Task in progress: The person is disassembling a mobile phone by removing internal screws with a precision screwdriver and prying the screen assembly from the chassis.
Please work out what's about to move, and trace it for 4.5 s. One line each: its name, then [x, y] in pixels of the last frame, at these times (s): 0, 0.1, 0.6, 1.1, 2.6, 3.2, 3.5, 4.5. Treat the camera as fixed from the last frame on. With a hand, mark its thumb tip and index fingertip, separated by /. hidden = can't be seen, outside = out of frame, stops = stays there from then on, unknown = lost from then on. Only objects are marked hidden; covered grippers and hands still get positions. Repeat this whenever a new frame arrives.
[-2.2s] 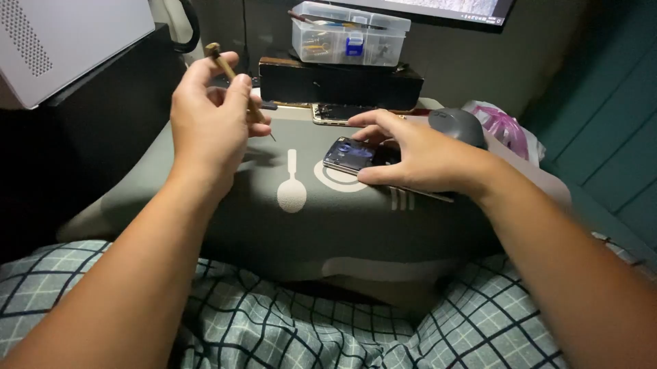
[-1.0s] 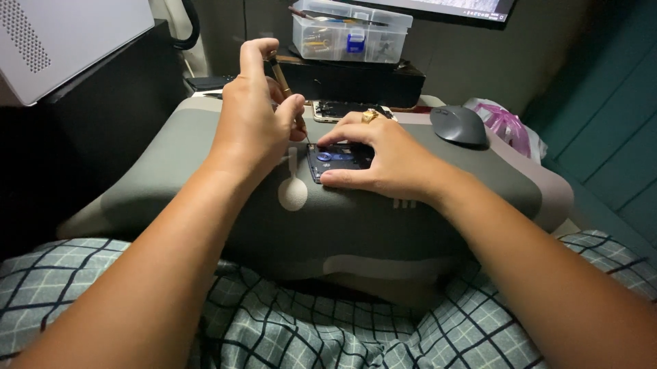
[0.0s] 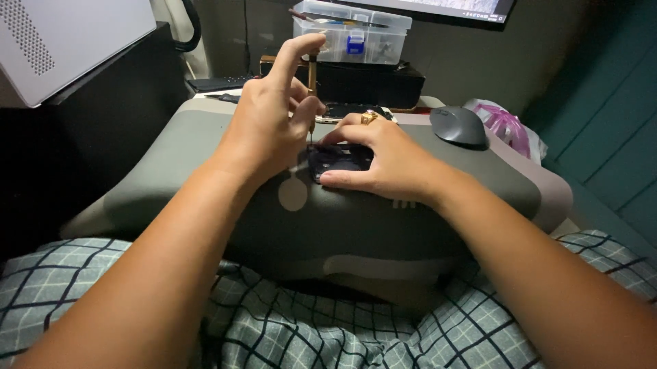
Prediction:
brass precision screwdriver: [312, 90] [309, 90] [311, 90] [294, 86] [286, 93] [303, 91] stops
left hand: [313, 104]/[324, 40] [313, 107]/[319, 43] [315, 107]/[321, 39] [303, 106]/[286, 22] [298, 104]/[277, 50] [308, 110]/[305, 39] [312, 114]/[321, 44] [311, 106]/[313, 39]

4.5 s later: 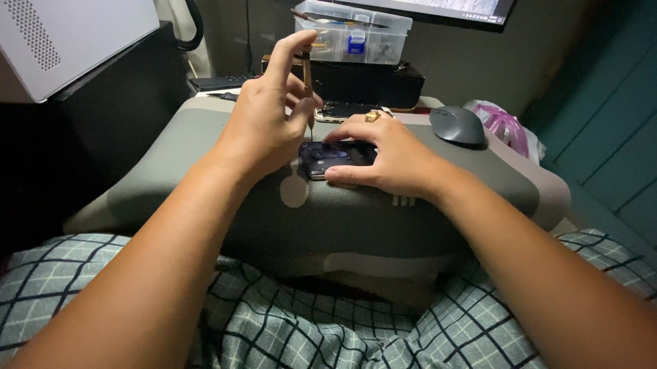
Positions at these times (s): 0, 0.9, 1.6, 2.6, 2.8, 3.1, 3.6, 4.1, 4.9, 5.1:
brass precision screwdriver: [308, 86] [245, 67] [210, 63] [302, 91] [310, 92] [313, 92] [313, 92] [302, 91] [324, 92] [322, 93]
left hand: [313, 104]/[316, 38] [258, 79]/[251, 61] [222, 63]/[208, 53] [310, 108]/[299, 47] [314, 112]/[315, 49] [320, 110]/[320, 47] [318, 109]/[318, 46] [307, 106]/[301, 46] [318, 102]/[335, 42] [326, 102]/[333, 40]
right hand: [327, 178]/[324, 146] [326, 177]/[322, 146] [329, 178]/[324, 144] [341, 176]/[332, 148] [343, 176]/[332, 147] [342, 175]/[331, 147] [341, 176]/[332, 146] [342, 176]/[334, 145] [342, 174]/[336, 124] [344, 178]/[336, 138]

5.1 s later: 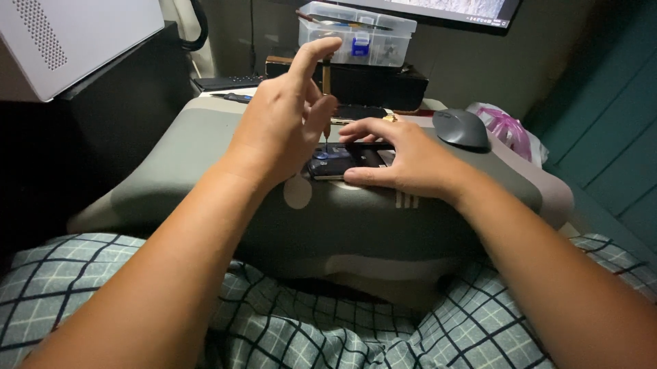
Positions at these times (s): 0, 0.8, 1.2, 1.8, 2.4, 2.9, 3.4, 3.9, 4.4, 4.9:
brass precision screwdriver: [326, 94] [323, 93] [310, 84] [225, 77] [210, 41] [311, 82] [327, 102] [316, 87] [190, 71] [195, 88]
black phone with back cover off: [369, 160] [369, 158] [369, 159] [369, 160] [373, 159] [405, 157] [363, 128] [341, 116] [217, 101] [218, 111]
left hand: [330, 103]/[338, 42] [328, 106]/[333, 41] [318, 103]/[304, 26] [240, 81]/[231, 79] [222, 42]/[221, 49] [310, 93]/[307, 105] [375, 157]/[317, 133] [344, 155]/[305, 115] [229, 122]/[187, 110] [231, 135]/[182, 119]
right hand: [347, 179]/[340, 139] [347, 178]/[338, 142] [345, 178]/[339, 141] [347, 178]/[340, 141] [344, 180]/[335, 136] [376, 130]/[370, 132] [385, 107]/[382, 105] [374, 93]/[362, 92] [366, 110]/[360, 105] [365, 115]/[356, 109]

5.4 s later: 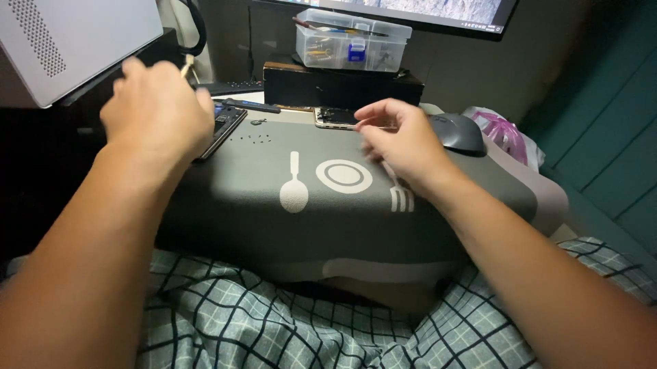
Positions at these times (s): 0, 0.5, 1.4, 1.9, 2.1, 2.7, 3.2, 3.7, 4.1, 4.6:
brass precision screwdriver: [186, 70] [284, 80] [301, 121] [326, 94] [313, 87] [310, 120] [309, 125] [308, 124] [324, 128] [305, 146]
white-framed phone screen assembly: [340, 117] [347, 125] [378, 141] [401, 142] [401, 143] [396, 154] [395, 159] [392, 165] [391, 170] [390, 171]
left hand: [206, 92]/[170, 90] [302, 94]/[286, 116] [313, 98]/[310, 122] [304, 101]/[296, 107] [300, 95]/[309, 81] [327, 117]/[325, 122] [329, 123]/[328, 125] [325, 131]/[323, 124] [326, 133]/[317, 137] [335, 145]/[326, 137]
right hand: [365, 130]/[355, 120] [363, 140]/[365, 139] [370, 155]/[377, 100] [388, 113]/[386, 114] [386, 117]/[367, 107] [380, 123]/[374, 102] [376, 129]/[370, 104] [371, 134]/[366, 110] [365, 141]/[362, 119] [364, 143]/[359, 121]

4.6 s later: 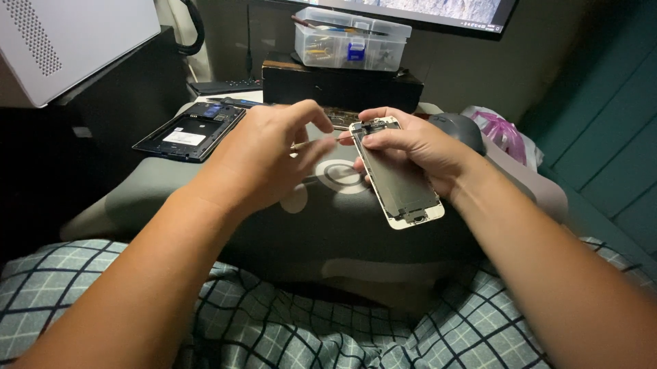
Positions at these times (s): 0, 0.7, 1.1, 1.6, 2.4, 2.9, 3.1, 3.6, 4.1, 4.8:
brass precision screwdriver: [306, 146] [310, 147] [313, 143] [311, 150] hidden hidden hidden hidden [284, 127] [306, 124]
white-framed phone screen assembly: [396, 173] [396, 175] [397, 175] [396, 175] [395, 171] [394, 164] [395, 164] [395, 149] [395, 139] [394, 112]
left hand: [336, 145]/[327, 137] [331, 155]/[331, 137] [330, 142]/[327, 149] [338, 157]/[332, 141] [326, 141]/[324, 142] [283, 143]/[291, 136] [282, 147]/[282, 142] [274, 146]/[267, 141] [282, 128]/[285, 117] [333, 124]/[328, 117]
right hand: [365, 143]/[360, 120] [365, 146]/[358, 121] [365, 146]/[358, 121] [363, 147]/[357, 122] [367, 139]/[363, 118] [366, 130]/[366, 111] [368, 130]/[369, 111] [379, 118]/[372, 113] [386, 115]/[372, 110] [391, 103]/[370, 103]

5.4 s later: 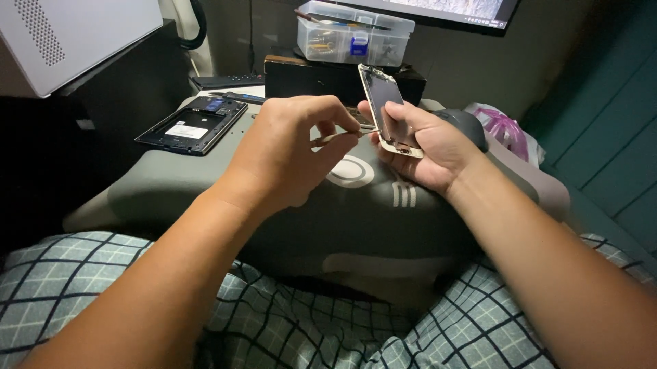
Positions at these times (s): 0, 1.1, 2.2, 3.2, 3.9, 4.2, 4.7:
brass precision screwdriver: [328, 139] [333, 140] [333, 144] [332, 146] [292, 126] hidden hidden
left hand: [354, 139]/[352, 138] [356, 141]/[357, 134] [354, 137]/[354, 136] [353, 140]/[348, 145] [317, 131]/[314, 122] [271, 134]/[275, 124] [274, 136]/[284, 126]
right hand: [388, 106]/[369, 105] [382, 113]/[364, 110] [380, 112]/[364, 110] [380, 112]/[361, 110] [381, 124]/[361, 119] [386, 126]/[379, 113] [384, 126]/[375, 109]

